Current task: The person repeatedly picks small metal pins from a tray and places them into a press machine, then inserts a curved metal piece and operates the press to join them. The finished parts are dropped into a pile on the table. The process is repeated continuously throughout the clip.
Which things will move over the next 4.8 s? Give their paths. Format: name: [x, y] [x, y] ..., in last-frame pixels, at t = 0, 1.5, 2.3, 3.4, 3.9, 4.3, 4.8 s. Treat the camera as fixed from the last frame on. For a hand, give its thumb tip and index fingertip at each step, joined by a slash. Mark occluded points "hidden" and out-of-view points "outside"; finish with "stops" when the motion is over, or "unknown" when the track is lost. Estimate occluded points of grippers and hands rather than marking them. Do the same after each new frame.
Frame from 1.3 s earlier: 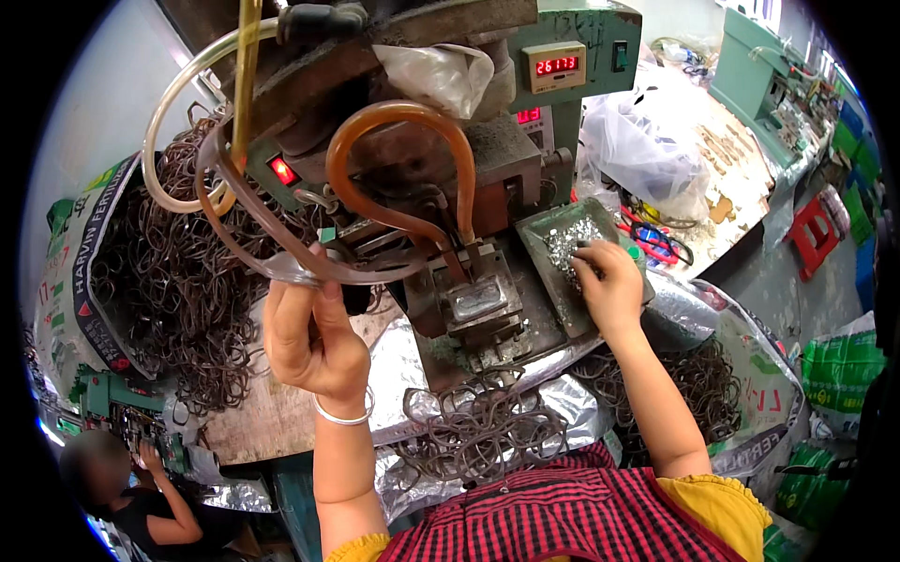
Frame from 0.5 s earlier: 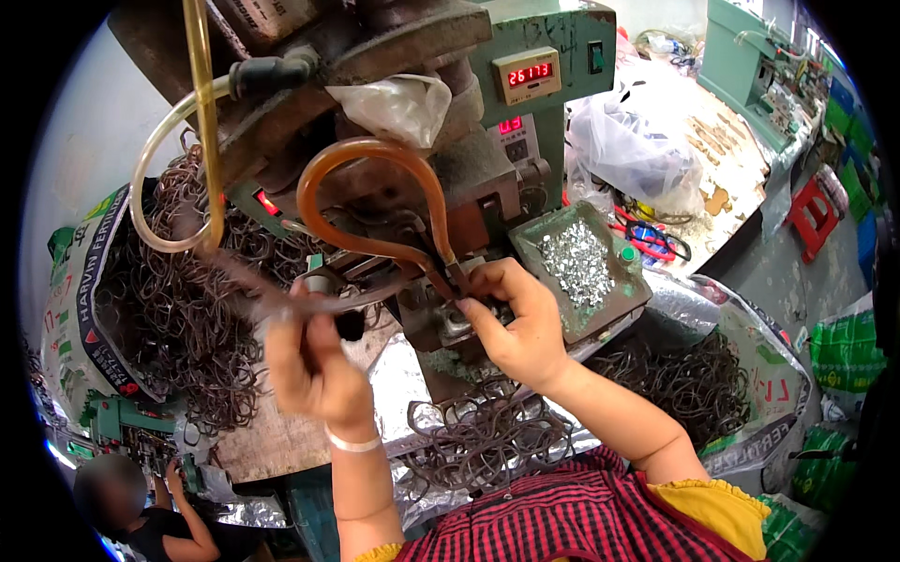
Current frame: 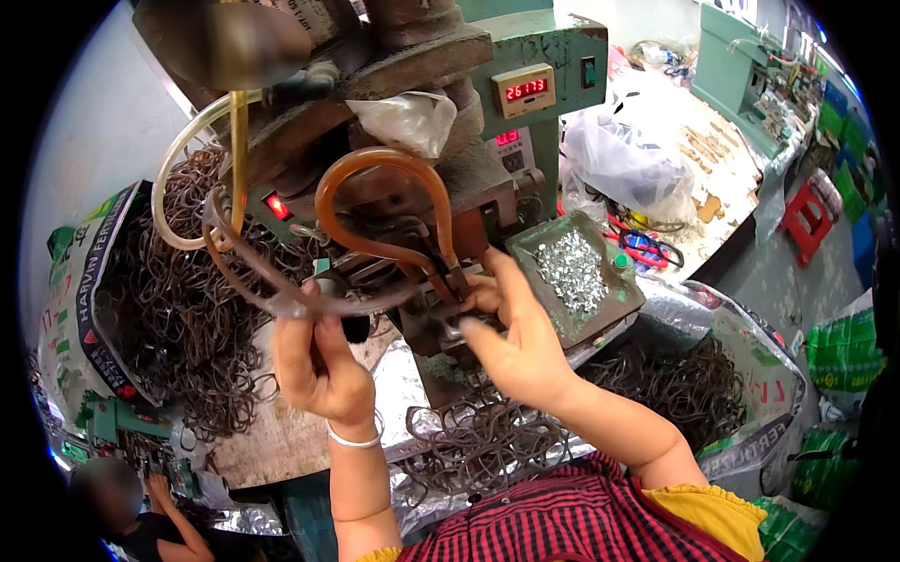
brown eyeglass frame: [292, 301] [532, 314] [532, 314] hidden hidden hidden hidden
brown eyeglass frame: hidden hidden [277, 357] [436, 302] [451, 325] [458, 336] [458, 336]
left hand: [319, 314]/[301, 289] [275, 399]/[271, 391] [276, 369]/[267, 369] [437, 358]/[454, 338] [454, 354]/[471, 339] [265, 399]/[257, 384] [329, 342]/[324, 350]
right hand: [470, 323]/[478, 252] [629, 257]/[627, 252] [638, 306]/[633, 295] [516, 290]/[513, 260] [542, 281]/[542, 266] [587, 254]/[587, 239] [624, 296]/[623, 284]

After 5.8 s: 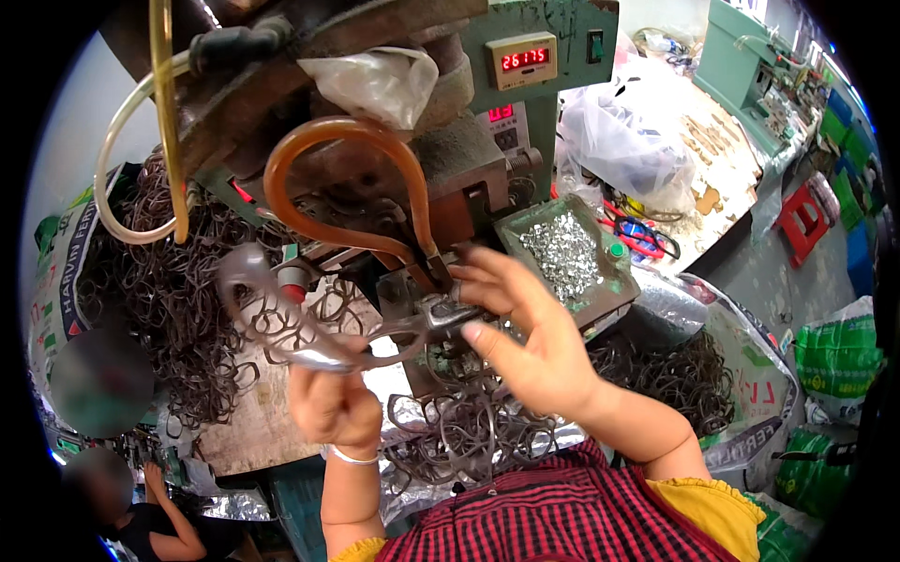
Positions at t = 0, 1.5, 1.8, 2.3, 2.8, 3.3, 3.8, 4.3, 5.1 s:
brown eyeglass frame: [326, 344] [255, 278] [298, 358] [431, 324] [433, 318] [489, 315] [489, 315] [489, 315] hidden
brown eyeglass frame: hidden hidden hidden hidden hidden hidden [338, 285] [292, 281] [423, 305]
left hand: [338, 354]/[328, 328] [278, 307]/[244, 270] [322, 377]/[309, 360] [433, 349]/[456, 331] [426, 347]/[454, 332] [269, 332]/[264, 322] [354, 299]/[343, 287] [287, 284]/[290, 290] [428, 350]/[446, 335]
right hand: [473, 331]/[472, 253] [450, 306]/[460, 247] [459, 324]/[454, 305] [593, 234]/[590, 226] [525, 245]/[520, 238] [564, 237]/[565, 226] [604, 279]/[602, 269] [478, 287]/[481, 246] [548, 265]/[555, 256]

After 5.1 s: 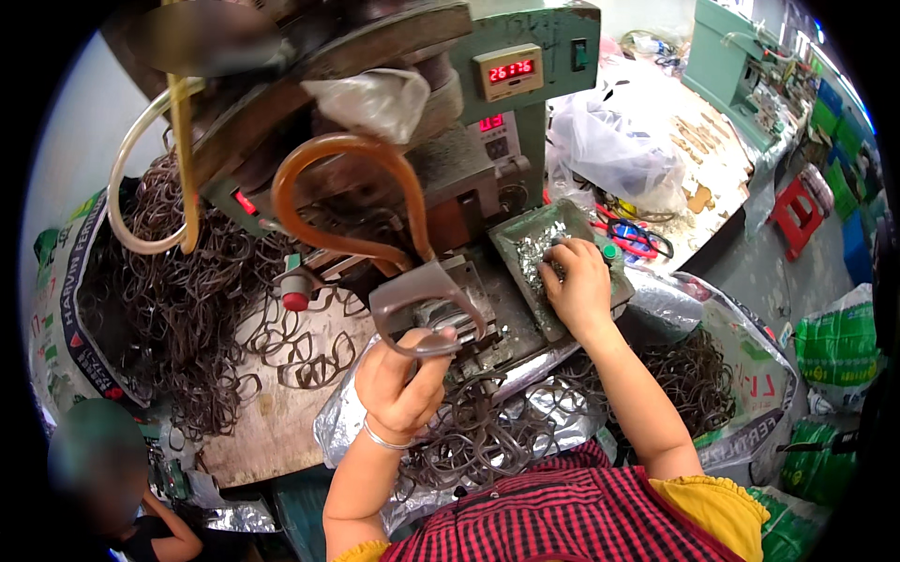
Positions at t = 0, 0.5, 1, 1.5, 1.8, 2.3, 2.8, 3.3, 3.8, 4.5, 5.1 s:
brown eyeglass frame: [425, 308] [432, 326] [447, 332] [447, 332] [447, 332] hidden hidden hidden hidden hidden hidden
brown eyeglass frame: hidden hidden [320, 298] [294, 301] [313, 303] [275, 332] [428, 303] [443, 322] [443, 322] [443, 322] hidden
brown eyeglass frame: hidden hidden hidden hidden hidden hidden hidden hidden hidden [300, 344] [386, 322]
left hand: [430, 352]/[448, 336] [435, 346]/[452, 347] [266, 325]/[263, 317] [303, 312]/[298, 306] [315, 328]/[311, 314] [294, 349]/[269, 320] [437, 351]/[453, 329] [398, 389]/[403, 374] [340, 278]/[338, 269] [294, 355]/[283, 341] [407, 363]/[419, 350]
right hand: [546, 267]/[552, 258] [530, 286]/[531, 271] [582, 243]/[581, 233] [590, 295]/[585, 285] [480, 284]/[482, 255] [465, 312]/[463, 262] [566, 244]/[574, 238] [565, 254]/[570, 243] [547, 259]/[546, 249] [473, 290]/[477, 252] [529, 287]/[527, 258]

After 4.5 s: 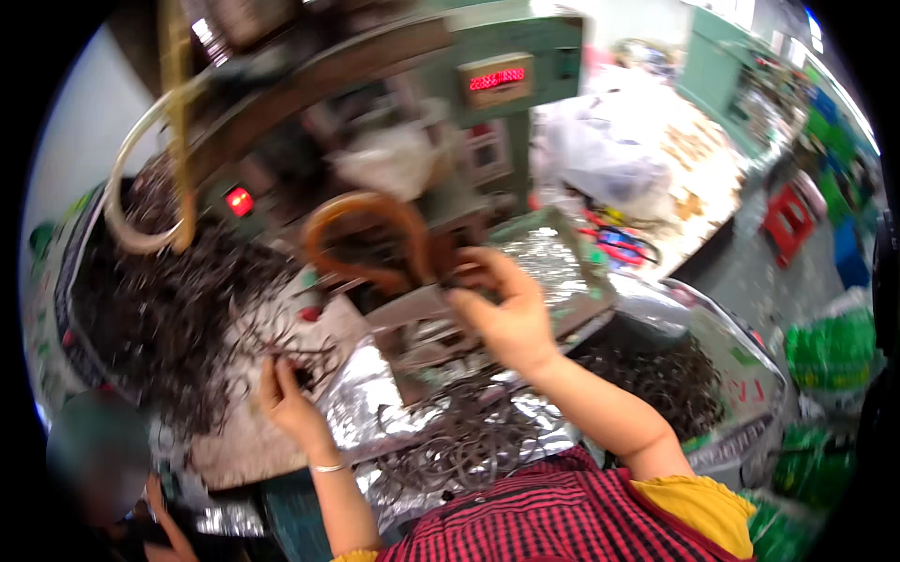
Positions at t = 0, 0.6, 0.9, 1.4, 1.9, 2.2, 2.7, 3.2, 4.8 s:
brown eyeglass frame: [285, 351] [367, 330] [418, 314] [462, 314] [371, 327] [371, 327] [371, 327] [371, 327] hidden
brown eyeglass frame: hidden hidden hidden hidden hidden hidden hidden [274, 313] [242, 318]
left hand: [280, 363]/[269, 348] [389, 369]/[401, 357] [417, 349]/[433, 341] [435, 361]/[442, 354] [293, 374]/[270, 364] [313, 337]/[314, 332] [303, 337]/[305, 336] [276, 337]/[270, 319] [277, 338]/[250, 302]
right hand: [455, 297]/[459, 260] [511, 294]/[509, 265] [545, 265]/[552, 259] [550, 263]/[554, 256] [511, 259]/[514, 253] [575, 289]/[577, 280] [465, 289]/[464, 262] [434, 303]/[438, 249] [473, 322]/[448, 266]

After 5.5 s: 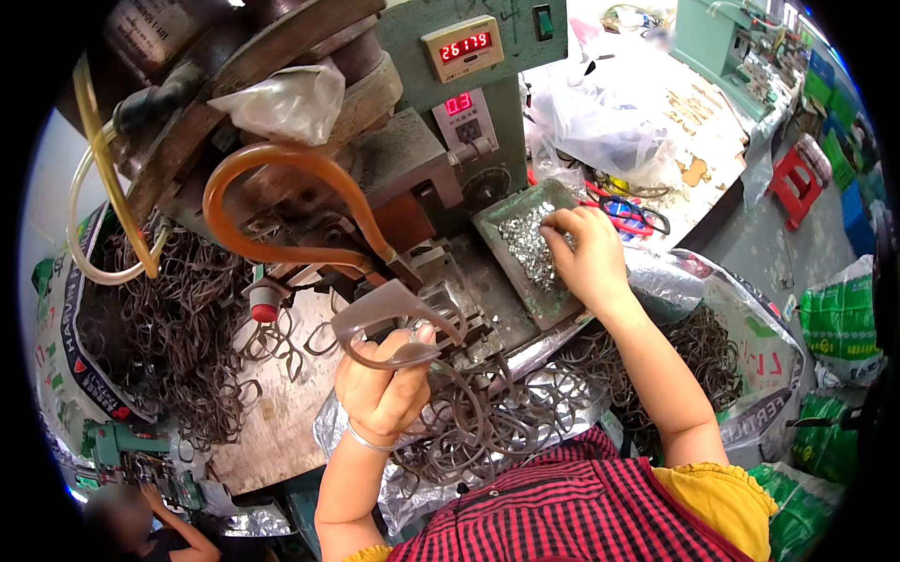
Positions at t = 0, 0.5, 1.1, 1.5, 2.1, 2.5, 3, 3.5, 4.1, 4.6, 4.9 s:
brown eyeglass frame: hidden hidden hidden [326, 325] [294, 322] [226, 316] [399, 310] [461, 300] [437, 317] stops
brown eyeglass frame: hidden hidden hidden hidden hidden hidden hidden hidden [269, 337] [310, 298] [288, 339]
bunch of brown eyeglass frames: [485, 421] [483, 414] [651, 384] hidden hidden hidden hidden hidden hidden hidden hidden
left hand: [402, 346]/[425, 338] [373, 403]/[364, 390] [642, 435]/[647, 408] [352, 371]/[360, 355] [308, 333]/[306, 324] [265, 345]/[244, 317] [411, 345]/[426, 334] [422, 366]/[425, 359] [285, 356]/[283, 347] [303, 325]/[302, 311] [302, 360]/[284, 344]
right hand: [550, 234]/[555, 229] [523, 227]/[527, 221] [527, 231]/[521, 216] [626, 269]/[622, 259] [453, 280]/[452, 242] [433, 295]/[434, 239] [549, 245]/[553, 234] [554, 225]/[558, 223] [559, 252]/[561, 242] [528, 287]/[519, 266] [460, 285]/[460, 240]

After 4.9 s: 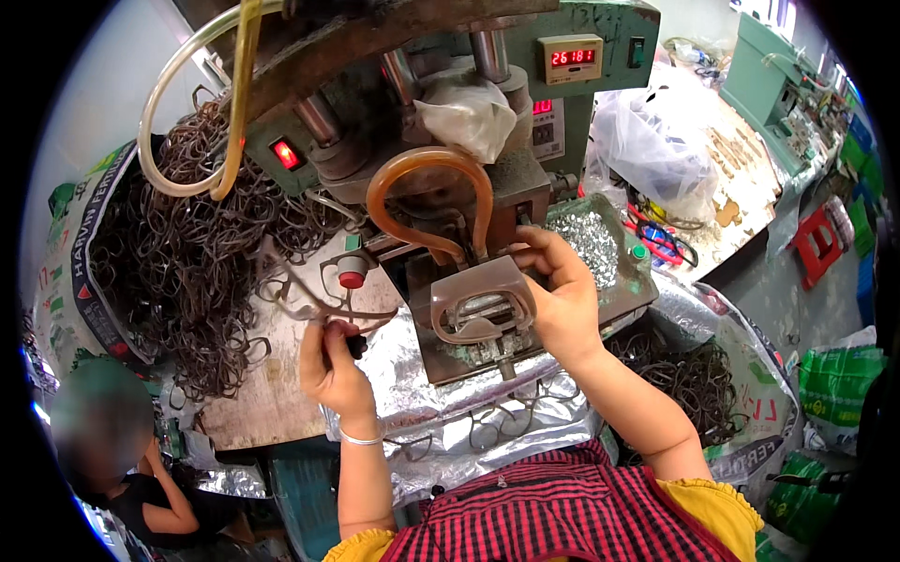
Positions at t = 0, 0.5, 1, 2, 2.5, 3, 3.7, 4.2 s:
brown eyeglass frame: [316, 302] [409, 291] [458, 306] [475, 309] [475, 309] [475, 309] hidden hidden
brown eyeglass frame: [279, 288] [279, 288] [279, 288] [289, 297] [315, 271] [269, 269] [448, 304] [459, 320]
left hand: [330, 326]/[315, 307] [425, 336]/[441, 317] [456, 324]/[475, 330] [285, 308]/[283, 301] [313, 287]/[319, 277] [294, 296]/[268, 264] [447, 327]/[482, 315] [262, 409]/[249, 388]
right hand: [505, 277]/[511, 234] [550, 285]/[550, 252] [589, 245]/[593, 243] [605, 270]/[604, 257] [533, 274]/[529, 252] [486, 278]/[491, 232] [579, 262]/[584, 252] [589, 240]/[591, 231]

